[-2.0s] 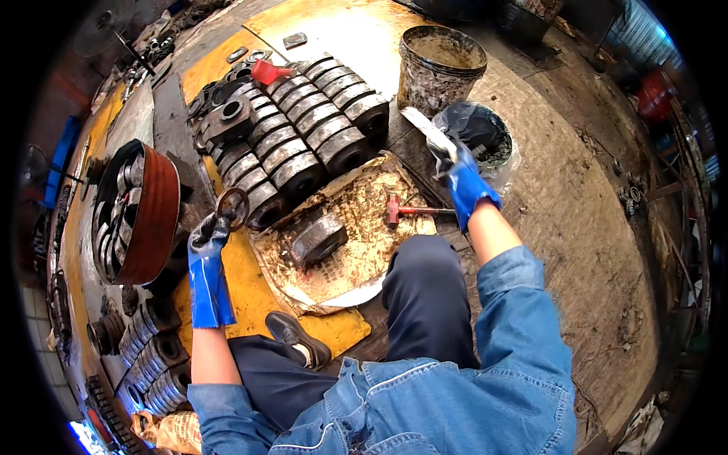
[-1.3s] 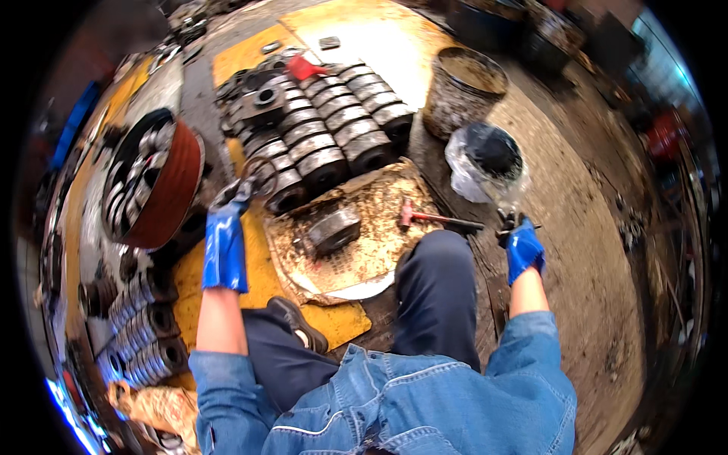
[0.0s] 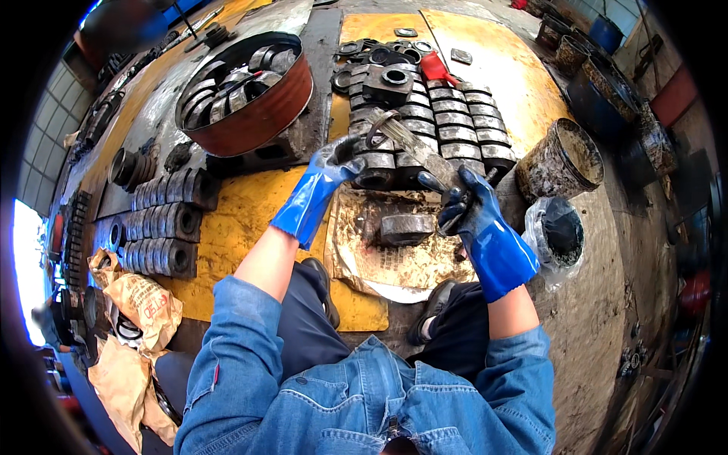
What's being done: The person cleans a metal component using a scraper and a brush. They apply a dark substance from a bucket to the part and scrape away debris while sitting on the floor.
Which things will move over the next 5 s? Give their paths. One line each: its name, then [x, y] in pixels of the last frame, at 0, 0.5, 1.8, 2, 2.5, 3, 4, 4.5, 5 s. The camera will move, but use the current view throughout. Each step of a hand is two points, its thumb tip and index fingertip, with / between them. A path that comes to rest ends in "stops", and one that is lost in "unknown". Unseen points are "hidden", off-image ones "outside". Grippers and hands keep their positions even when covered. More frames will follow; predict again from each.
metal ring: [381, 129] [374, 137] [352, 196] [358, 188] [358, 165] [355, 144] [345, 127] [356, 146] [365, 147]
flat metal scraper: [419, 152] [419, 161] [393, 193] [408, 191] [414, 184] [408, 179] [485, 142] [556, 259] [559, 262]
left hand: [354, 150]/[360, 144] [364, 158]/[368, 146] [351, 189]/[353, 190] [355, 179]/[358, 181] [355, 155]/[359, 156] [353, 145]/[352, 136] [326, 135]/[339, 123] [337, 145]/[340, 136] [350, 145]/[353, 136]
right hand: [468, 166]/[455, 175] [466, 170]/[456, 177] [430, 211]/[432, 209] [443, 196]/[440, 208] [462, 186]/[450, 186] [443, 186]/[427, 185] [523, 173]/[510, 175] [552, 274]/[553, 274] [554, 262]/[552, 260]

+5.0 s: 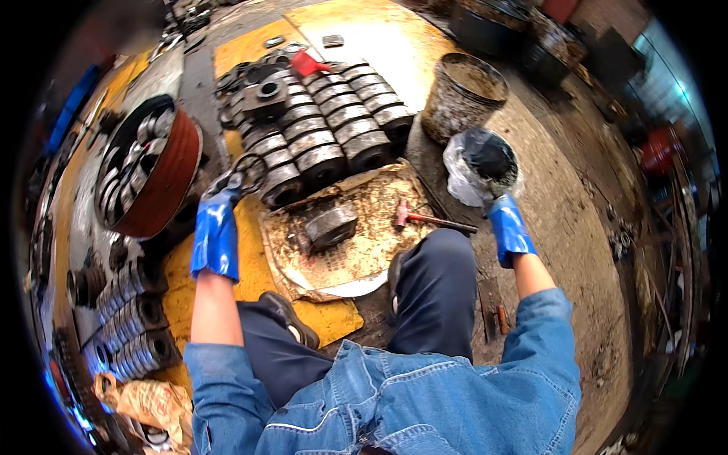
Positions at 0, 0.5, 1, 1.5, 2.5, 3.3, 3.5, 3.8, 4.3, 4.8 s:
metal ring: [249, 173] [244, 167] [265, 155] [264, 212] [266, 218] [244, 197] [243, 193] [237, 174] [224, 171] [249, 171]
flat metal scraper: [491, 189] [296, 178] [301, 169] [304, 212] [293, 205] [301, 192] [299, 193] [293, 193] [288, 184] [293, 172]
long dark bolts: hidden hidden [355, 195] [352, 194] hidden [362, 190] [357, 200] [353, 211] hidden hidden
left hand: [235, 179]/[235, 168] [236, 175]/[238, 164] [256, 194]/[258, 178] [263, 211]/[265, 211] [256, 206]/[257, 208] [238, 190]/[238, 188] [239, 185]/[237, 183] [233, 179]/[229, 171] [227, 182]/[227, 174] [241, 183]/[243, 178]
right hand: [487, 191]/[484, 190] [335, 168]/[325, 178] [338, 162]/[327, 170] [328, 199]/[322, 211] [331, 221]/[322, 209] [335, 179]/[329, 189] [337, 182]/[318, 192] [333, 183]/[325, 192] [329, 183]/[314, 193] [340, 171]/[322, 176]

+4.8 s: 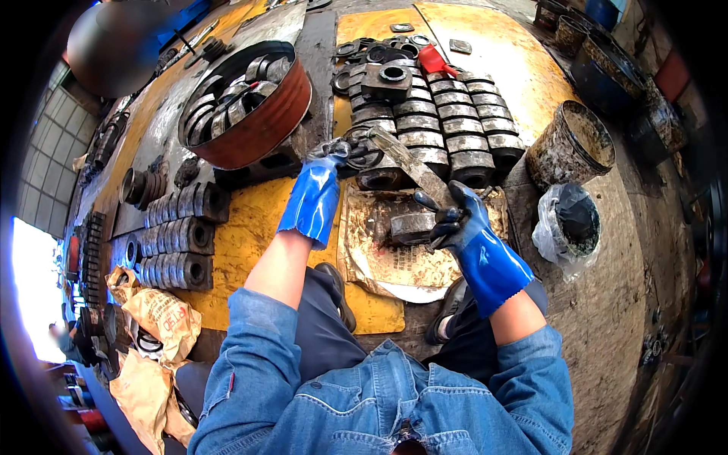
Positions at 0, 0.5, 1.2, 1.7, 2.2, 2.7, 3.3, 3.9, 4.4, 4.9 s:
metal ring: [363, 147] [352, 134] [365, 149] [353, 147] [340, 147] [345, 149] [343, 150] [369, 167] [370, 178] [362, 184]
flat metal scraper: [409, 165] [396, 177] [401, 168] [403, 169] [391, 187] [399, 188] [409, 176] [416, 173] [570, 214] [554, 238]
long dark bolts: hidden hidden hidden [468, 191] [433, 240] [451, 229] [460, 225] [467, 219] hidden hidden
left hand: [351, 155]/[355, 151] [343, 138]/[345, 129] [349, 148]/[349, 139] [344, 147]/[340, 138] [331, 147]/[332, 142] [329, 152]/[331, 149] [333, 156]/[337, 154] [361, 166]/[361, 167] [377, 174]/[370, 172] [360, 181]/[358, 175]
right hand: [455, 183]/[436, 180] [439, 188]/[413, 199] [428, 195]/[427, 195] [442, 183]/[426, 192] [437, 193]/[416, 197] [443, 187]/[433, 196] [455, 185]/[441, 188] [461, 178]/[446, 189] [582, 226]/[572, 229] [553, 249]/[552, 256]

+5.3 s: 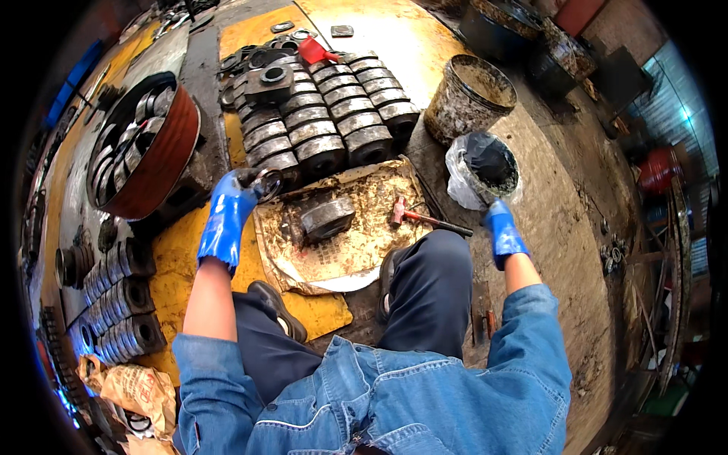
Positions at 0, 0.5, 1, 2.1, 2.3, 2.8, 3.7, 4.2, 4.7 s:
metal ring: [266, 185] [270, 160] [293, 175] hidden hidden hidden hidden hidden hidden
flat metal scraper: [489, 199] [327, 178] [376, 143] [341, 177] [333, 180] [310, 213] [327, 193] [333, 154] hidden
metal bearing housing block: [328, 217] [328, 217] [328, 217] [328, 217] [328, 217] [315, 233] [310, 210] [298, 215] hidden
left hand: [261, 181]/[257, 177] [264, 157]/[263, 150] [306, 182]/[306, 177] [301, 222]/[309, 226] [315, 233]/[324, 236] [335, 223]/[346, 221] [304, 208]/[302, 211] [292, 211]/[290, 208] [227, 176]/[230, 163]
right hand: [481, 204]/[478, 197] [376, 174]/[366, 183] [415, 147]/[400, 152] [365, 178]/[365, 172] [353, 183]/[350, 176] [338, 204]/[335, 202] [336, 181]/[336, 190] [339, 171]/[341, 165] [246, 173]/[248, 163]

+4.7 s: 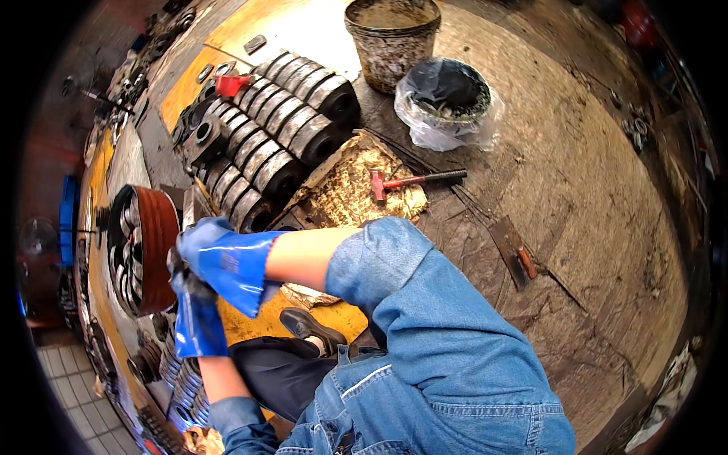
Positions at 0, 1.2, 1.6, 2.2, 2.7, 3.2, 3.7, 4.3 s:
flat metal scraper: hidden [236, 247] [242, 244] [251, 264] [256, 268] [259, 270] [258, 265] [250, 254]
bent wire cleaning tool: hidden [403, 150] [402, 152] [402, 157] [335, 185] [335, 200] [314, 217] [313, 218]
long dark bolts: hidden [222, 288] [226, 284] [227, 295] [230, 294] [238, 292] [231, 283] [222, 272]
left hand: [186, 264]/[188, 248] [218, 278]/[229, 277] [226, 277]/[235, 275] [238, 282]/[239, 284] [245, 284]/[245, 287] [249, 279]/[251, 283] [246, 277]/[246, 283] [238, 268]/[237, 272]
right hand: [199, 252]/[198, 242] [428, 169]/[429, 163] [425, 176]/[428, 167] [419, 154]/[418, 153] [345, 194]/[345, 195] [350, 201]/[349, 202] [325, 213]/[321, 218] [322, 217]/[321, 221]

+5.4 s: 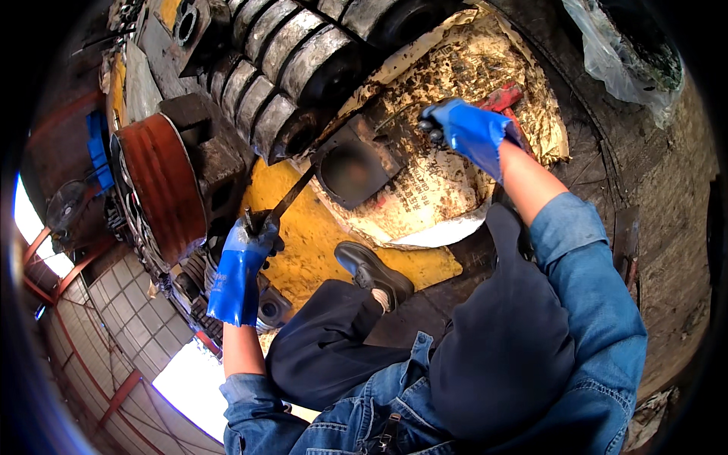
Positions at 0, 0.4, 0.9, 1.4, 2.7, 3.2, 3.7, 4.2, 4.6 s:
flat metal scraper: [291, 196] [291, 195] [291, 198] [293, 196] [292, 198] [293, 197] [294, 197] [295, 196] [301, 128]
bent wire cleaning tool: [402, 111] [408, 112] [423, 106] [428, 125] [423, 128] [420, 134] [403, 145] [473, 59] [510, 54]
long dark bolts: [251, 227] [250, 232] [251, 236] [252, 233] [257, 230] [258, 229] [258, 234] [259, 243] [278, 225]
left hand: [275, 222]/[278, 225] [274, 221]/[278, 229] [275, 222]/[279, 230] [276, 223]/[280, 232] [280, 226]/[284, 235] [280, 221]/[284, 231] [280, 221]/[284, 231] [278, 223]/[284, 230] [266, 178]/[293, 160]
right hand: [417, 114]/[414, 123] [424, 118]/[420, 125] [451, 110]/[450, 121] [447, 128]/[444, 136] [455, 124]/[449, 132] [442, 137]/[436, 140] [425, 147]/[420, 155] [501, 64]/[524, 55] [395, 142]/[387, 70]

